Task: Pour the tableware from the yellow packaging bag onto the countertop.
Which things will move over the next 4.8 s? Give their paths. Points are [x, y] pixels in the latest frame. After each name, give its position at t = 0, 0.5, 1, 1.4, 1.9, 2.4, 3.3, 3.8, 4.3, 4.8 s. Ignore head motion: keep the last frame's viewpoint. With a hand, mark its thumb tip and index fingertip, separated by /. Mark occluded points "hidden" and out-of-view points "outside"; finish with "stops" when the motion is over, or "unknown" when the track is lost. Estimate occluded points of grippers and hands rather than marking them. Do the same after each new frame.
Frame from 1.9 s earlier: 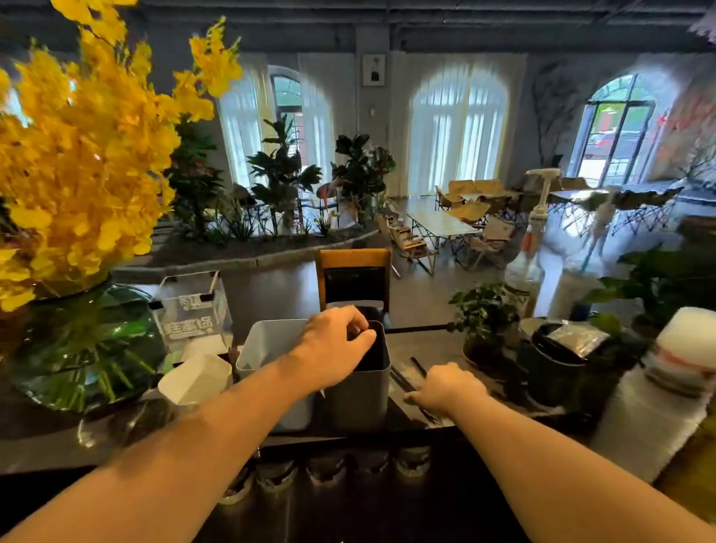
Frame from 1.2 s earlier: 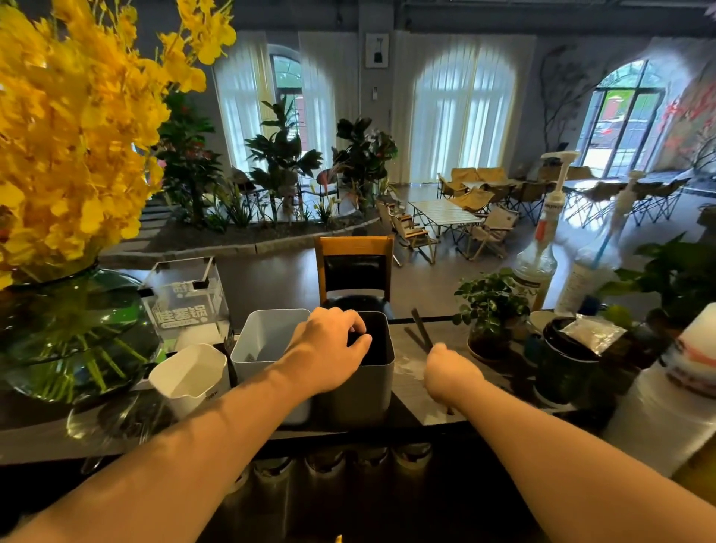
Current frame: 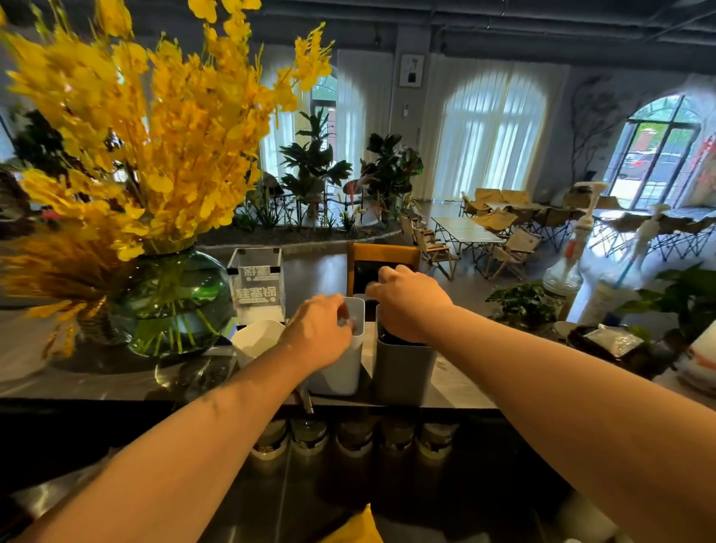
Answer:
bunch of gray plastic knives: [305, 400] [305, 400] [293, 370] [300, 369] [292, 378] [306, 331] hidden hidden hidden hidden
bunch of clear plastic utensils: [204, 378] [204, 378] [204, 378] [204, 378] [204, 378] [204, 378] [204, 378] [204, 378] [205, 378] [220, 367]
light gray storage box: [339, 350] [335, 336] [335, 336] [348, 341] stops
left hand: [352, 316]/[347, 314] [283, 378]/[287, 391] [290, 393]/[298, 377] [291, 395]/[306, 384] [277, 401]/[298, 408] [294, 372]/[315, 364] [309, 349]/[309, 350] [233, 382]/[230, 389] [210, 379]/[195, 389] [199, 382]/[198, 385]
right hand: [380, 301]/[369, 286] [312, 380]/[316, 381] [305, 389]/[305, 393] [297, 388]/[301, 402] [290, 396]/[293, 412] [316, 364]/[316, 368] [337, 301]/[333, 295] [241, 364]/[246, 376] [217, 398]/[225, 401] [223, 388]/[211, 385]

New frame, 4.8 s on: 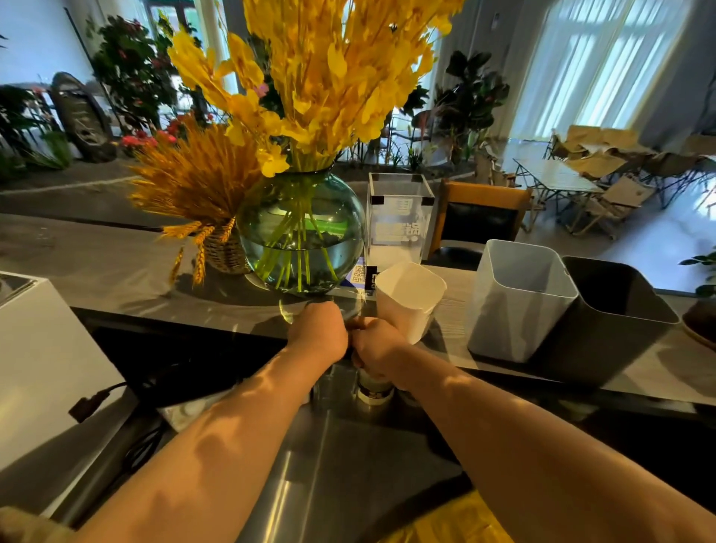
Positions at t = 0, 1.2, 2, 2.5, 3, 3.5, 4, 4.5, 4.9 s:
yellow packaging bag: [456, 524] [456, 524] [456, 524] [456, 524] [456, 524] [456, 524] outside outside [503, 539]
bunch of clear plastic utensils: [349, 311] [365, 285] [433, 253] hidden hidden hidden hidden hidden hidden
left hand: [331, 326]/[328, 328] [351, 316]/[356, 299] [421, 268]/[428, 269] [423, 284]/[428, 273] [447, 327]/[452, 312] [529, 529]/[539, 499] outside outside outside
right hand: [359, 336]/[342, 330] [367, 289]/[359, 305] [431, 249]/[428, 255] [430, 269]/[422, 280] [462, 319]/[448, 330] [552, 512]/[541, 533] outside outside outside

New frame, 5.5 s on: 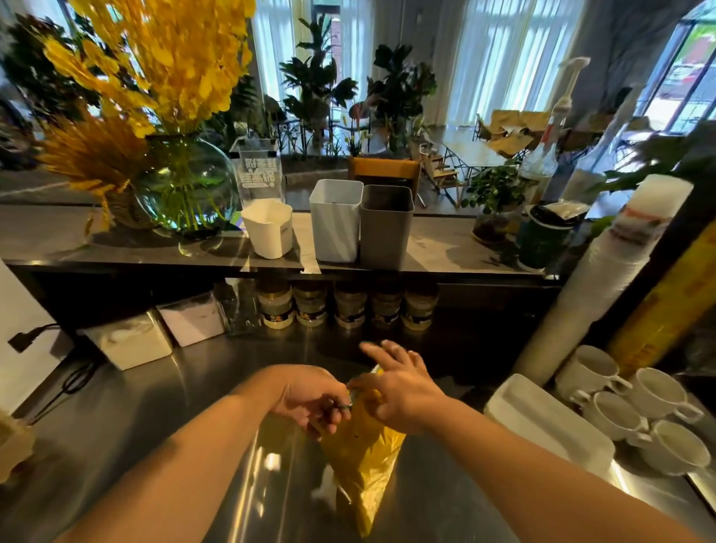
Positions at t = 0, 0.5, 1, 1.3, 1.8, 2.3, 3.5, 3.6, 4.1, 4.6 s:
yellow packaging bag: [364, 453] [362, 458] [354, 458] [341, 460] [341, 463] [339, 465] [340, 464] [338, 465] [345, 449] [376, 437]
pale green bag clip: [349, 399] [346, 387] [387, 382] [391, 415] [401, 389] [427, 358] [448, 370] stops
left hand: [348, 405]/[346, 415] [342, 389]/[340, 402] [332, 397]/[331, 409] [331, 416]/[323, 422] [351, 375]/[328, 382] [351, 360]/[325, 368] [279, 373]/[278, 379] [276, 377]/[275, 385] [270, 384]/[271, 393] [300, 400]/[305, 405]
right hand: [365, 399]/[349, 374] [346, 391]/[341, 385] [368, 348]/[365, 356] [396, 356]/[392, 362] [436, 344]/[429, 352] [462, 341]/[460, 349] [393, 456]/[387, 466] [392, 457]/[384, 464] [398, 418]/[394, 421] [418, 363]/[413, 367]

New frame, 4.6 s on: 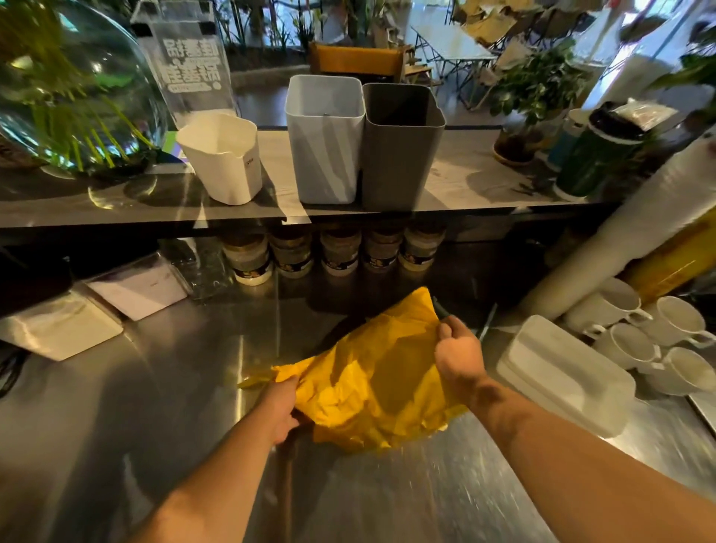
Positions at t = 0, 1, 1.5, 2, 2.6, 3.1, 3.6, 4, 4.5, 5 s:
yellow packaging bag: [375, 378] [379, 368] [380, 364] [384, 365] [407, 379] [420, 371] [436, 357] [442, 349] [461, 337] [472, 324]
pile of black wrapped cutlery: hidden hidden [336, 453] [314, 450] [321, 450] [328, 445] [339, 447] [355, 454] [366, 454] [398, 434]
left hand: [299, 372]/[305, 375] [316, 380]/[315, 392] [312, 374]/[317, 388] [305, 354]/[310, 375] [315, 380]/[304, 376] [322, 390]/[313, 380] [317, 390]/[306, 379] [317, 393]/[301, 378] [316, 394]/[306, 389] [307, 401]/[287, 403]
right hand: [443, 326]/[435, 328] [431, 279]/[424, 299] [438, 268]/[435, 290] [451, 277]/[461, 294] [434, 284]/[451, 308] [443, 276]/[453, 294] [459, 259]/[478, 284] [464, 262]/[472, 279] [482, 244]/[492, 268] [515, 234]/[533, 266]

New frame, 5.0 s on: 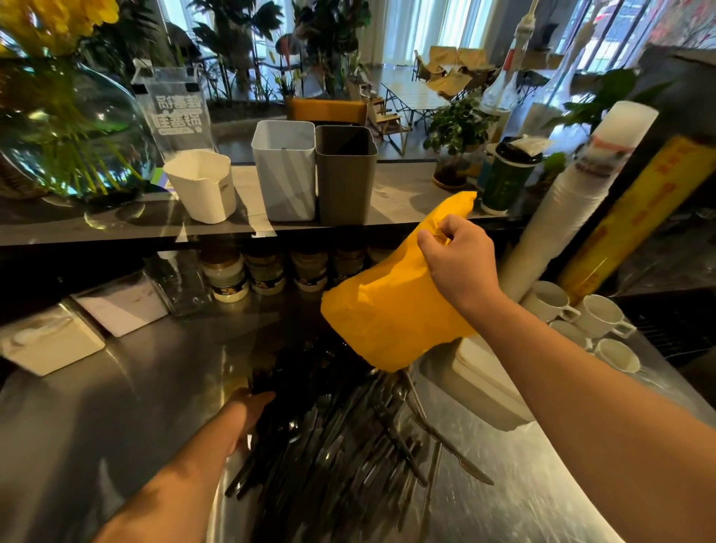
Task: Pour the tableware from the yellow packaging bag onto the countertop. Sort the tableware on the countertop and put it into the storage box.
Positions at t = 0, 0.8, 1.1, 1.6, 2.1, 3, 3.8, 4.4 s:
yellow packaging bag: [397, 300] [429, 301] [461, 282] [483, 249] [401, 249] [453, 273] [451, 284] [472, 276]
left hand: [276, 397]/[258, 403] [352, 316]/[350, 324] [358, 322]/[362, 325] [352, 300]/[335, 323] [361, 235]/[355, 225] [437, 286]/[408, 296] [374, 247]/[368, 238] [420, 240]/[387, 234]
right hand: [422, 228]/[437, 251] [524, 194]/[523, 206] [471, 158]/[493, 178] [551, 105]/[567, 130] [492, 306]/[489, 317] [498, 245]/[481, 254] [516, 251]/[512, 259] [537, 237]/[525, 223]

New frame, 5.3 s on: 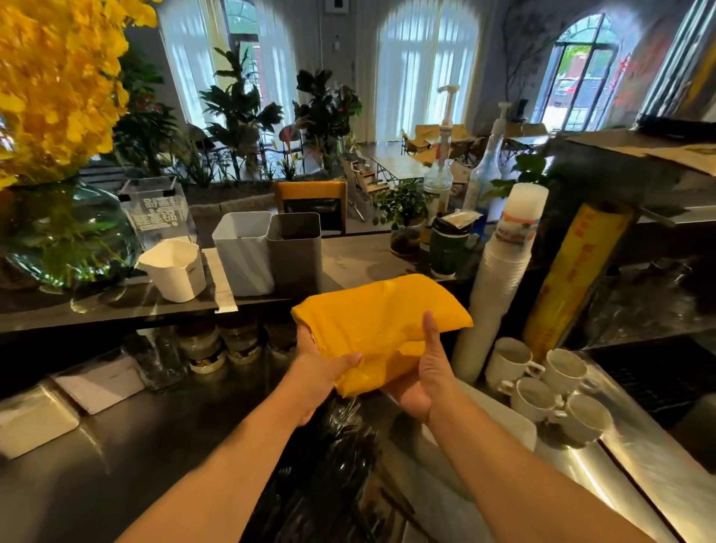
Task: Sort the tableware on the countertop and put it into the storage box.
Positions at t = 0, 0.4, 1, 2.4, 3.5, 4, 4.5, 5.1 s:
yellow packaging bag: [380, 327] [400, 353] [466, 411] [500, 387] [523, 375] [539, 380] [545, 397] [545, 397]
white rectangular plastic container: [492, 425] [492, 425] hidden [475, 424] [484, 421] [477, 419] stops
left hand: [367, 353]/[304, 313] [289, 323]/[287, 348] [458, 373]/[457, 375] [466, 428]/[457, 427] [466, 410]/[455, 413] [446, 413]/[440, 419] [393, 426]/[388, 433] [268, 462]/[258, 478]
right hand: [415, 309]/[399, 338] [426, 357]/[440, 349] [527, 371]/[528, 373] [537, 410]/[544, 414] [538, 381]/[539, 368] [532, 396]/[535, 390] [461, 426]/[464, 430] [375, 519]/[383, 529]

